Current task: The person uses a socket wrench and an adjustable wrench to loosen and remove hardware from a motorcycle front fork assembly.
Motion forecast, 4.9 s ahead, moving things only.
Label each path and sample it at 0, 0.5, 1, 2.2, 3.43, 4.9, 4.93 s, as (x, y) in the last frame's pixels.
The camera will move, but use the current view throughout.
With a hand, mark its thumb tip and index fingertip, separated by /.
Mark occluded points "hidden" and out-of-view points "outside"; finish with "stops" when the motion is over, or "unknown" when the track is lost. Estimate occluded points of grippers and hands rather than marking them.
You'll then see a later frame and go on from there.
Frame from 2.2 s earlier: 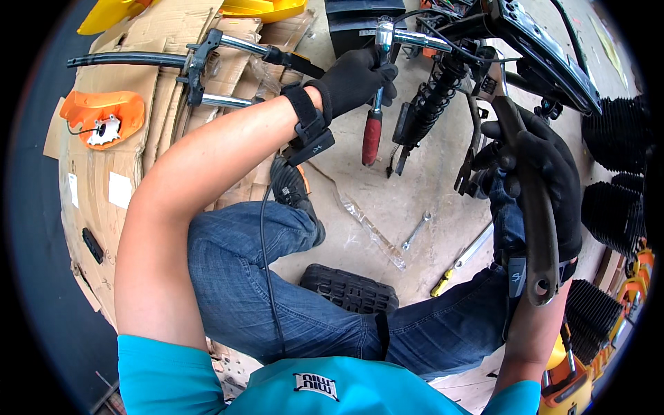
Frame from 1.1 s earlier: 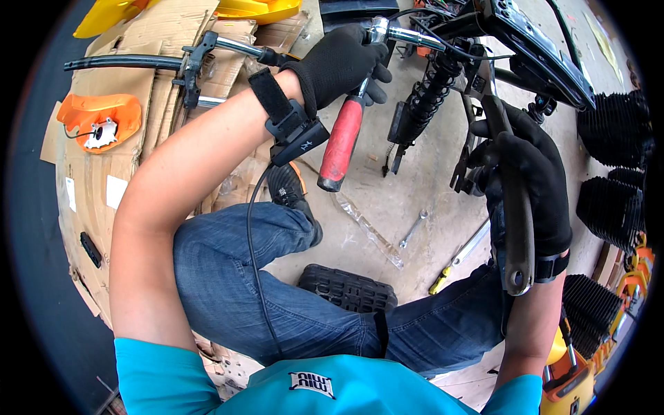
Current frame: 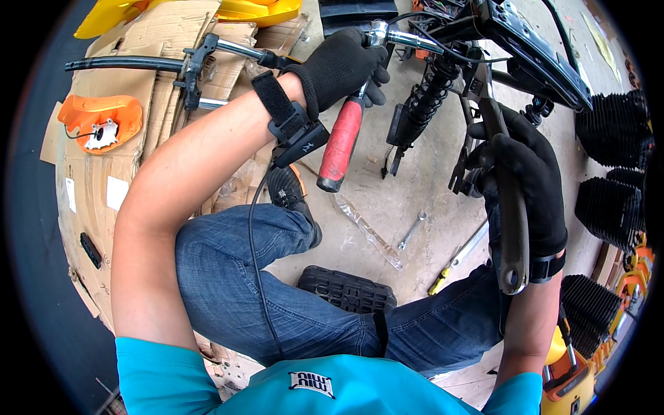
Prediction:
red-handled ratchet socket wrench: (353, 106) (352, 106) (353, 107) (353, 105) (355, 102) (372, 107) (371, 106)

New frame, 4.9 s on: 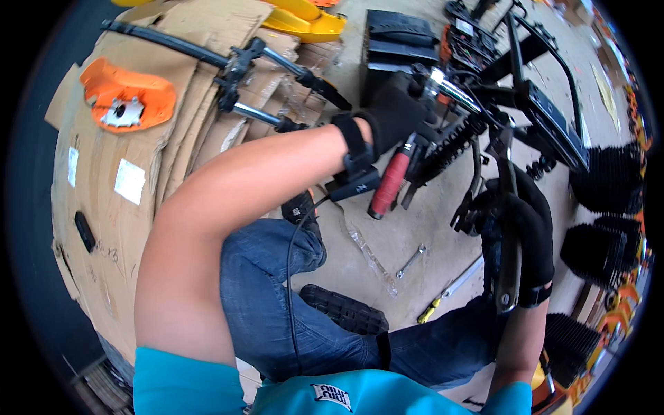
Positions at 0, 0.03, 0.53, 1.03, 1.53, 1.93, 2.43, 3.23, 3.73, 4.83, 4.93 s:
red-handled ratchet socket wrench: (406, 147) (406, 147) (395, 144) (397, 144) (397, 139) (401, 137) (403, 151) (398, 146) (401, 127) (394, 145) (392, 140)
large adjustable wrench: (509, 213) (511, 215) (515, 219) (513, 216) (521, 221) (518, 221) (519, 223) (528, 223) stops
left hand: (433, 101)/(427, 96) (432, 100)/(426, 96) (425, 99)/(418, 100) (428, 102)/(422, 97) (431, 94)/(429, 109) (430, 109)/(430, 113) (429, 110)/(424, 115) (432, 103)/(424, 116) (419, 109)/(415, 104) (432, 105)/(422, 113) (432, 103)/(422, 108)
right hand: (512, 198)/(502, 167) (512, 198)/(502, 168) (507, 198)/(498, 169) (507, 200)/(500, 168) (512, 194)/(499, 170) (510, 192)/(498, 170) (501, 199)/(495, 179) (520, 191)/(499, 178) stops

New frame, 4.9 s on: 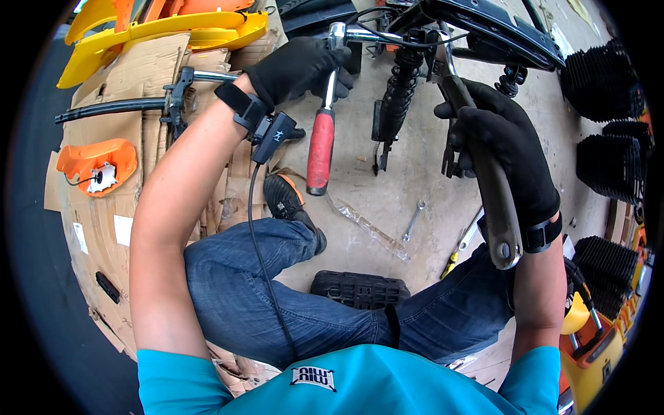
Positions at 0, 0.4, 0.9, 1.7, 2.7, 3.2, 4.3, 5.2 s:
red-handled ratchet socket wrench: (327, 108) (334, 101) (330, 107) (309, 85) (320, 113) (304, 94) (314, 113) (305, 105)
large adjustable wrench: (480, 148) (498, 148) (428, 190) (398, 203) stops
left hand: (350, 55)/(348, 64) (349, 64)/(344, 63) (342, 43)/(345, 60) (348, 40)/(343, 54) (346, 45)/(338, 54) (344, 42)/(335, 58) (347, 56)/(338, 57) (334, 42)/(337, 55)
right hand: (465, 121)/(447, 103) (485, 105)/(461, 91) (417, 190)/(427, 159) (432, 58)/(428, 49) (428, 53)/(424, 48) (434, 58)/(428, 52) (426, 58)/(420, 48) (421, 57)/(416, 42)

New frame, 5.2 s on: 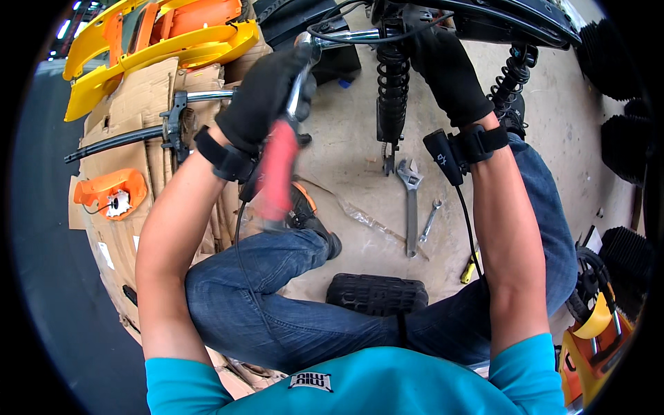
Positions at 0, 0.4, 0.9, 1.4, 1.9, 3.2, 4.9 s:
red-handled ratchet socket wrench: (286, 122) (269, 105) (312, 133) (300, 128) (270, 0) outside outside
left hand: (305, 49)/(313, 61) (307, 38)/(312, 57) (305, 72)/(314, 51) (308, 109)/(322, 76) (285, 8)/(294, 5) (303, 33)/(305, 13) (301, 39)/(310, 23)

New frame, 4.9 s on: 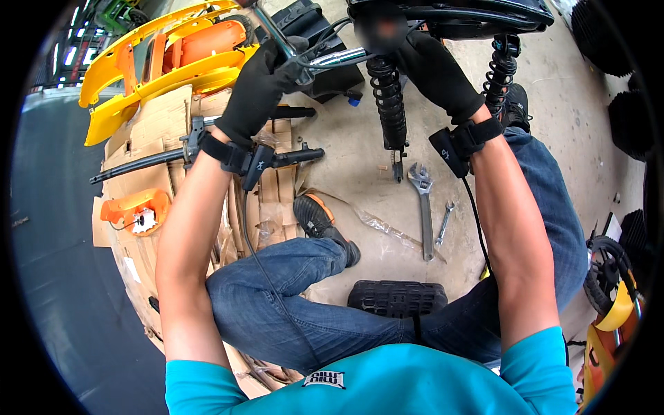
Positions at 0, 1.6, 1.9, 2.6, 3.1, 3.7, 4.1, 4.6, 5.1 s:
red-handled ratchet socket wrench: (268, 25) (270, 114) (280, 29) (271, 20) (247, 49) (292, 26) (248, 27) (264, 23) (264, 25)
left hand: (300, 63)/(306, 47) (317, 79)/(309, 50) (307, 62)/(314, 57) (298, 51)/(303, 48) (305, 68)/(302, 46) (301, 39)/(318, 56) (301, 59)/(303, 40) (296, 55)/(306, 45) (295, 55)/(307, 45)

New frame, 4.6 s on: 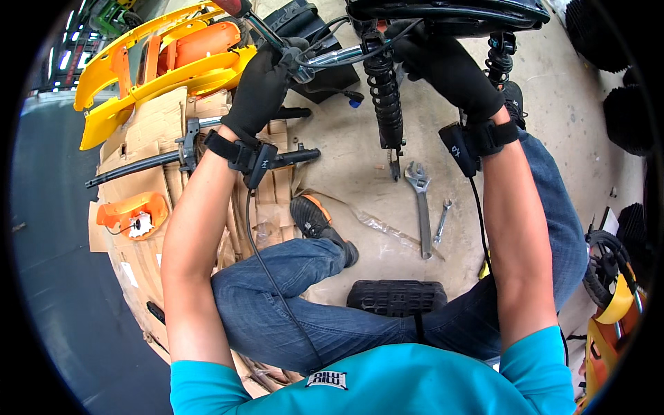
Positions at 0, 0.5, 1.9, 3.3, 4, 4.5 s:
red-handled ratchet socket wrench: (259, 23) (260, 25) (256, 40) (262, 77) (262, 80) (265, 83)
large adjustable wrench: (422, 207) (422, 207) (420, 208) (434, 223) (387, 244) (351, 269)
left hand: (292, 55)/(301, 45) (291, 55)/(303, 45) (268, 24)/(280, 20) (261, 36)/(245, 42) (259, 46)/(240, 49) (259, 41)/(241, 35)
right hand: (403, 56)/(393, 46) (395, 50)/(390, 39) (421, 222)/(430, 212) (497, 161)/(480, 147) (470, 169)/(455, 152) (426, 171)/(434, 153)

